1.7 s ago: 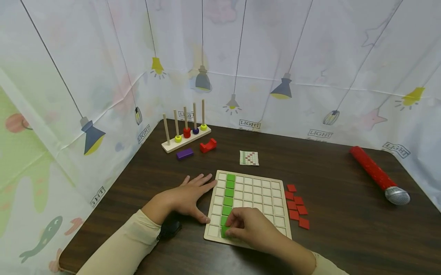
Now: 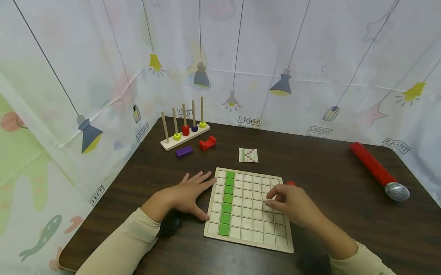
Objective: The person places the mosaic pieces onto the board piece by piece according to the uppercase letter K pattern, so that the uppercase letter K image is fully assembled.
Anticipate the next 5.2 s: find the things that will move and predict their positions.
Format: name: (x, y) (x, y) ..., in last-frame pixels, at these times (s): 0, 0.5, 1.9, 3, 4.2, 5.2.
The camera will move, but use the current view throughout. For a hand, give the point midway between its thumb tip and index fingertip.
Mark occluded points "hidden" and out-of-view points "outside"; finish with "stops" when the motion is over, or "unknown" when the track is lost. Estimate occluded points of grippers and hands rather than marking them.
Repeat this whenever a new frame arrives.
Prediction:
red square tile: (291, 183) (291, 183) (299, 191) (277, 180) (265, 180) (266, 180)
right hand: (273, 200) (296, 184) (303, 189) (284, 175) (272, 178) (305, 192)

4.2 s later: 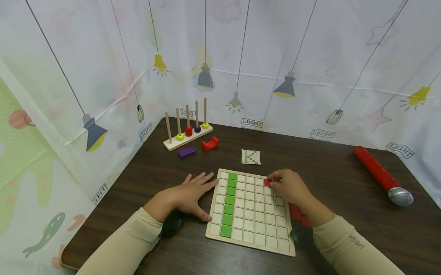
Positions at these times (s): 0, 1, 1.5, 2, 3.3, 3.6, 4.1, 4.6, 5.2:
red square tile: (301, 201) (301, 201) (308, 204) (309, 198) (262, 189) stops
right hand: (275, 180) (307, 195) (313, 202) (315, 196) (269, 186) (267, 185) (266, 186) (270, 190) (291, 197)

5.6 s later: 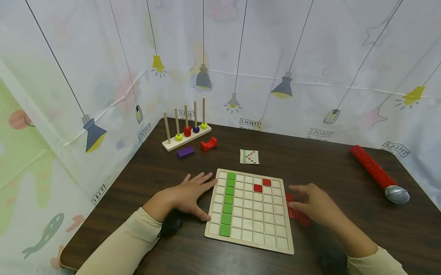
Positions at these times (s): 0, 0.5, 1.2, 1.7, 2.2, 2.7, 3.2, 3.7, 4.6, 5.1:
red square tile: (290, 197) (290, 197) (292, 198) (278, 191) (257, 191) (249, 194) stops
right hand: (294, 196) (294, 196) (296, 195) (285, 188) (265, 188) (256, 191) (256, 191) (258, 193) (293, 201) (304, 206)

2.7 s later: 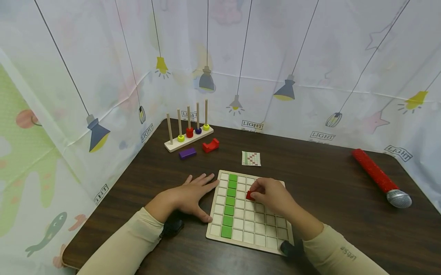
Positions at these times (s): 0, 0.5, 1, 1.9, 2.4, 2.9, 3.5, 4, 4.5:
red square tile: hidden hidden hidden hidden (303, 213) (311, 214) (300, 196) (269, 196) (246, 201)
right hand: (258, 193) (258, 193) (259, 195) (295, 204) (306, 209) (317, 210) (306, 194) (277, 194) (255, 198)

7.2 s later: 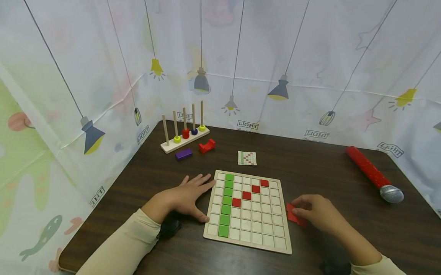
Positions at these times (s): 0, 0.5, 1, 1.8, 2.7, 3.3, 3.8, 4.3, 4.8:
red square tile: (290, 208) (292, 206) (273, 203) (246, 212) stops
right hand: (296, 207) (298, 203) (281, 200) (256, 209) (259, 210) (288, 206) (302, 211) (299, 215) (301, 215)

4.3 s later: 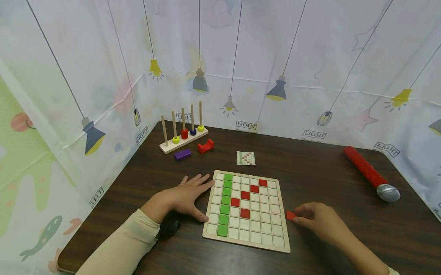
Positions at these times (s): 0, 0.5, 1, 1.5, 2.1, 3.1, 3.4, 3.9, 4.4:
red square tile: (291, 215) (291, 217) (276, 214) (258, 221) (256, 226) stops
red square tile: (299, 223) (299, 223) (299, 223) (299, 223) (299, 223) (299, 223) (299, 223) (299, 220) (290, 219)
right hand: (297, 214) (299, 214) (286, 212) (268, 218) (264, 221) (292, 215) (303, 215) (304, 218) (297, 215)

